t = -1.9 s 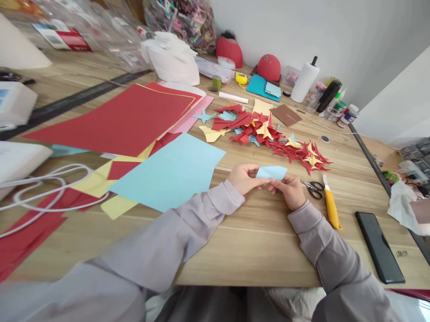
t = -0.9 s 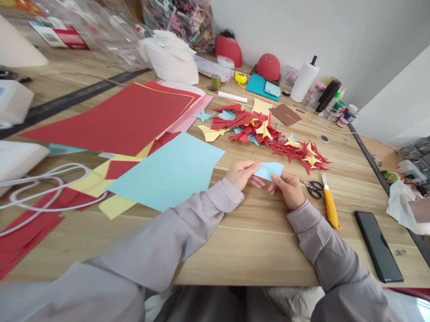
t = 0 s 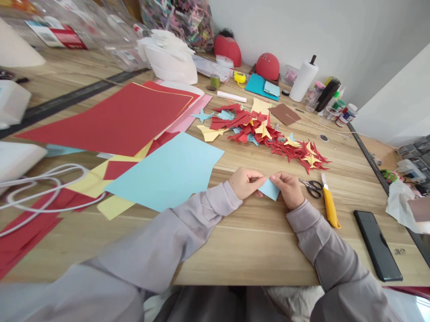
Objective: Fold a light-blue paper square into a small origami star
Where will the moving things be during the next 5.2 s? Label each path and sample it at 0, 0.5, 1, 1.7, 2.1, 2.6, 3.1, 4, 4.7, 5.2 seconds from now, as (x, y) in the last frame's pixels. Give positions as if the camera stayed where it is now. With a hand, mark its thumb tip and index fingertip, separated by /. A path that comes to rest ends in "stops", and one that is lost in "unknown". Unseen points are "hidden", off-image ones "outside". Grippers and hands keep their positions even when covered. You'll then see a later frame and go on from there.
small light-blue paper square: (269, 188) (270, 187) (270, 179) (266, 176) (266, 173) (264, 182) (265, 183) (262, 185) (258, 183) (258, 183)
left hand: (269, 181)/(266, 189) (269, 179)/(267, 182) (269, 172)/(266, 173) (262, 176)/(268, 166) (257, 171)/(263, 158) (265, 171)/(268, 168) (265, 171)/(266, 174) (262, 170)/(265, 174) (262, 167)/(263, 171) (267, 169)/(266, 171)
right hand: (270, 176)/(270, 183) (273, 173)/(272, 183) (281, 168)/(274, 179) (273, 177)/(270, 171) (275, 173)/(273, 175) (269, 175)/(268, 175) (271, 175)/(269, 173) (269, 178)/(264, 173) (267, 180)/(258, 178) (267, 182)/(261, 176)

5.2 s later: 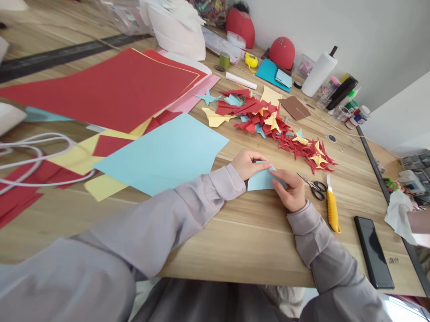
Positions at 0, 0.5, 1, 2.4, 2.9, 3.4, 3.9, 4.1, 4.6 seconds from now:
left hand: (274, 165)/(272, 167) (273, 166)/(272, 168) (274, 168)/(271, 169) (276, 169)/(272, 169) (276, 170)/(270, 168) (274, 164)/(269, 162) (275, 167)/(270, 164) (277, 173)/(272, 170) (274, 175)/(272, 167)
right hand: (273, 178)/(267, 172) (274, 172)/(269, 177) (272, 174)/(268, 178) (272, 173)/(270, 178) (273, 173)/(271, 179) (276, 170)/(276, 180) (281, 167)/(279, 183) (271, 176)/(272, 181) (273, 172)/(275, 179)

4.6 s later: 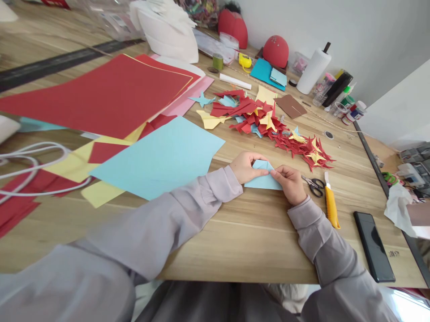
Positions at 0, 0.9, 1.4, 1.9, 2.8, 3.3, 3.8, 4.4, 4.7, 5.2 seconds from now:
small light-blue paper square: (263, 177) (265, 189) (266, 183) (263, 184) (261, 178) (262, 177) (264, 182) (267, 177) (269, 177) (271, 179)
left hand: (271, 174)/(269, 166) (273, 188)/(275, 167) (275, 181)/(273, 160) (274, 175)/(273, 165) (271, 165)/(270, 158) (274, 170)/(270, 160) (276, 177)/(274, 158) (276, 170)/(271, 159) (277, 170)/(274, 158) (272, 169)/(276, 166)
right hand: (270, 171)/(273, 178) (269, 172)/(277, 184) (271, 170)/(280, 183) (267, 175)/(280, 186) (270, 174)/(277, 186) (270, 171)/(281, 188) (274, 170)/(276, 182) (272, 170)/(274, 174) stops

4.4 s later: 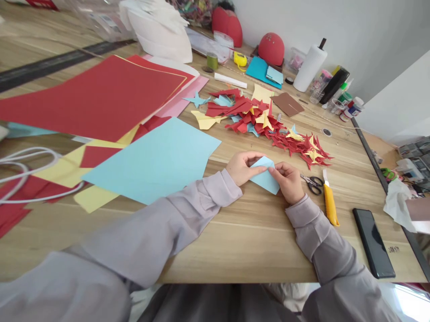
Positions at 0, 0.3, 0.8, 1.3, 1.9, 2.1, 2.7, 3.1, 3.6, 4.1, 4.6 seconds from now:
left hand: (273, 169)/(269, 158) (273, 169)/(271, 157) (269, 168)/(273, 165) (273, 173)/(266, 166) (272, 167)/(269, 171) (271, 168)/(268, 171) (271, 171)/(269, 172) (272, 174)/(269, 173) (272, 172)/(268, 178) (269, 173)/(268, 175) (266, 171)/(266, 174)
right hand: (269, 169)/(272, 173) (270, 168)/(272, 173) (270, 167)/(274, 173) (271, 167)/(269, 172) (271, 167)/(269, 171) (270, 168)/(269, 172) (270, 168)/(271, 174) (270, 167)/(271, 174) (272, 166)/(274, 172) (271, 166)/(274, 176) (279, 161)/(280, 172)

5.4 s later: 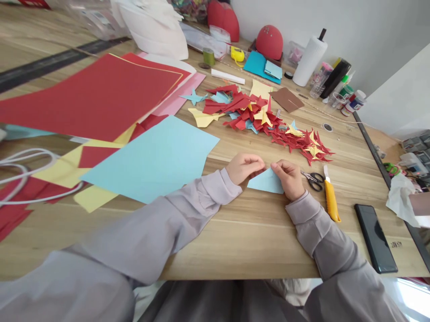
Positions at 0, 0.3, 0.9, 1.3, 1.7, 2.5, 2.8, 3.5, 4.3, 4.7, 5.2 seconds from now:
small light-blue paper square: (267, 182) (266, 184) (265, 185) (267, 183) (266, 184) (260, 193) (260, 193) (265, 186) (268, 187) (265, 182) (265, 181)
left hand: (265, 165)/(264, 172) (268, 171)/(260, 179) (266, 172)/(257, 179) (265, 171)/(261, 179) (264, 173)/(261, 180) (264, 181)/(259, 185) (264, 179)/(260, 184) (266, 174)/(263, 178) (270, 178)/(268, 181) (271, 175)/(266, 177) (270, 175)/(264, 178)
right hand: (271, 163)/(276, 175) (267, 167)/(273, 178) (266, 166)/(271, 177) (271, 164)/(275, 175) (270, 165)/(274, 176) (267, 179)/(269, 184) (271, 179)/(269, 182) (270, 172)/(272, 178) (271, 173)/(271, 179) (269, 171)/(271, 176) (268, 173)/(274, 180)

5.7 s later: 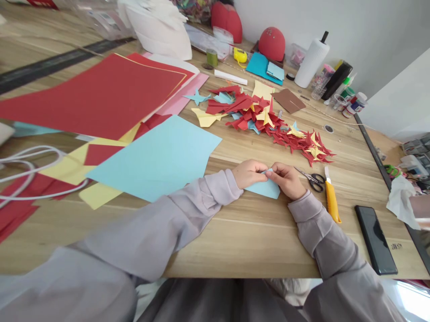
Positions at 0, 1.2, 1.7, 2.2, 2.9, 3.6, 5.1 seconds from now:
small light-blue paper square: (265, 186) (265, 175) (265, 174) (264, 177) (262, 160) stops
left hand: (270, 178)/(261, 180) (270, 171)/(270, 164) (270, 171)/(271, 163) (273, 173)/(270, 165) (272, 169)/(267, 155) (270, 171)/(265, 158) (268, 168)/(262, 154)
right hand: (266, 173)/(273, 179) (270, 166)/(274, 174) (271, 166)/(275, 174) (270, 168)/(273, 173) (268, 168)/(269, 173) (266, 173)/(268, 175) (270, 171)/(270, 177)

